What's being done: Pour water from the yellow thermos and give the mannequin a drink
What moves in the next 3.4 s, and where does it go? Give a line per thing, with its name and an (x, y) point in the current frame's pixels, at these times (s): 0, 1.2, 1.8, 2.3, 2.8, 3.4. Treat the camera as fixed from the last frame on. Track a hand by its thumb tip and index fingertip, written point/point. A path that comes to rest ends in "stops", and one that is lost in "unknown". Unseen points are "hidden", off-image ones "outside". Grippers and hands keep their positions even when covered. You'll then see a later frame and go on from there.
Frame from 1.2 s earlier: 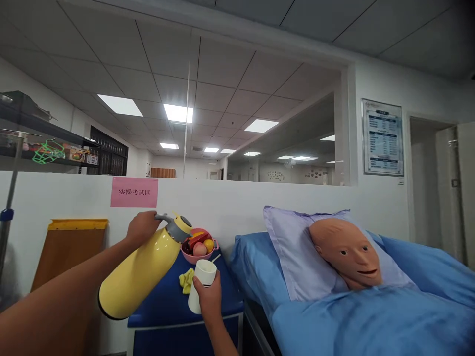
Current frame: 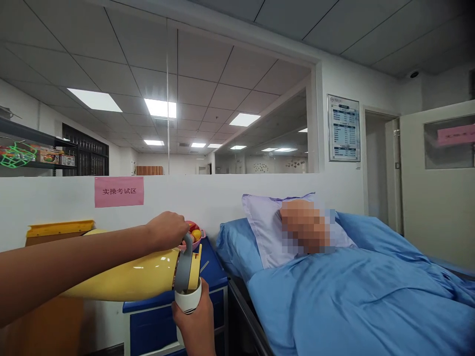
white mug with straw: (188, 308) (190, 319) (187, 320) (186, 323) stops
left hand: (185, 238)/(177, 237) (192, 241)/(186, 241) (191, 245)/(185, 243) (190, 246)/(184, 243) (187, 242)/(184, 242) (190, 248)/(185, 242)
right hand: (178, 304)/(189, 280) (178, 309)/(192, 288) (175, 311)/(190, 288) (174, 313)/(188, 288) stops

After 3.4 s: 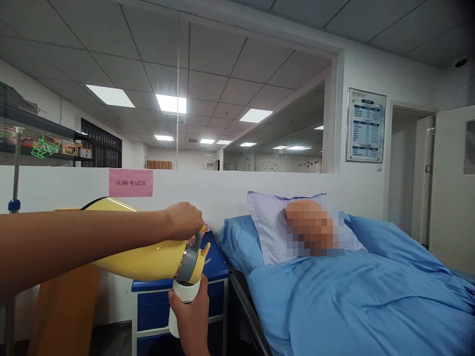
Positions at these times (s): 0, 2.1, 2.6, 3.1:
left hand: (192, 237)/(189, 231) (188, 227)/(184, 228) (188, 226)/(186, 227) unknown

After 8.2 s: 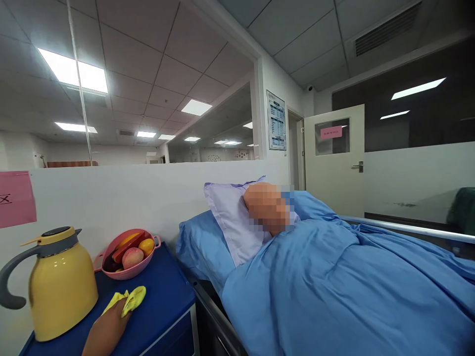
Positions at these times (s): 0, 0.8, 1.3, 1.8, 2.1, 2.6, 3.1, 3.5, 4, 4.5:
white mug with straw: hidden hidden (317, 259) (309, 246) (306, 247) (309, 245) stops
yellow cloth: (126, 301) (214, 280) (273, 267) (278, 251) (278, 251) (278, 253) stops

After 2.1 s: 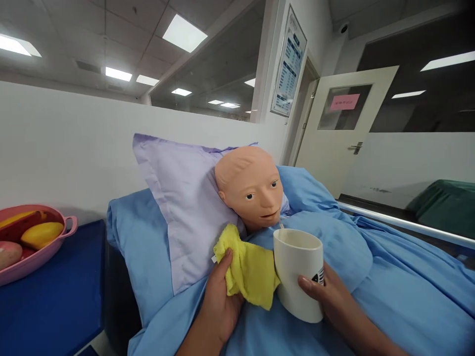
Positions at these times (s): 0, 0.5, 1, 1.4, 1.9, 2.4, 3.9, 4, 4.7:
white mug with straw: (299, 274) (309, 277) (308, 281) (307, 280) (313, 284) stops
yellow cloth: (247, 267) (246, 271) (248, 276) stops
left hand: (233, 249)/(242, 247) (231, 256)/(237, 249) (233, 261)/(238, 253) (234, 263)/(237, 253) (234, 265)/(237, 254) stops
right hand: (294, 270)/(284, 254) (313, 277)/(283, 257) (313, 280)/(281, 260) (314, 270)/(283, 258) (322, 287)/(285, 260) (319, 289)/(284, 262) (322, 289)/(286, 260) (322, 288)/(287, 260) (322, 284)/(287, 262)

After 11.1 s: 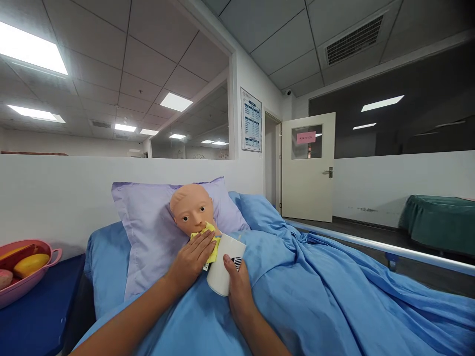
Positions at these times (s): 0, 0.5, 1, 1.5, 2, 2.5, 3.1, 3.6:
white mug with straw: (225, 264) (224, 264) (219, 271) (211, 279) stops
yellow cloth: (209, 240) (207, 240) (182, 264) (180, 273) stops
left hand: (208, 254)/(217, 242) (205, 255)/(215, 244) (177, 264)/(175, 252) (175, 277)/(173, 266) stops
right hand: (225, 254)/(225, 244) (224, 254)/(224, 247) (213, 264)/(218, 256) (203, 275)/(208, 263) (202, 275)/(204, 266) (207, 266)/(205, 262) stops

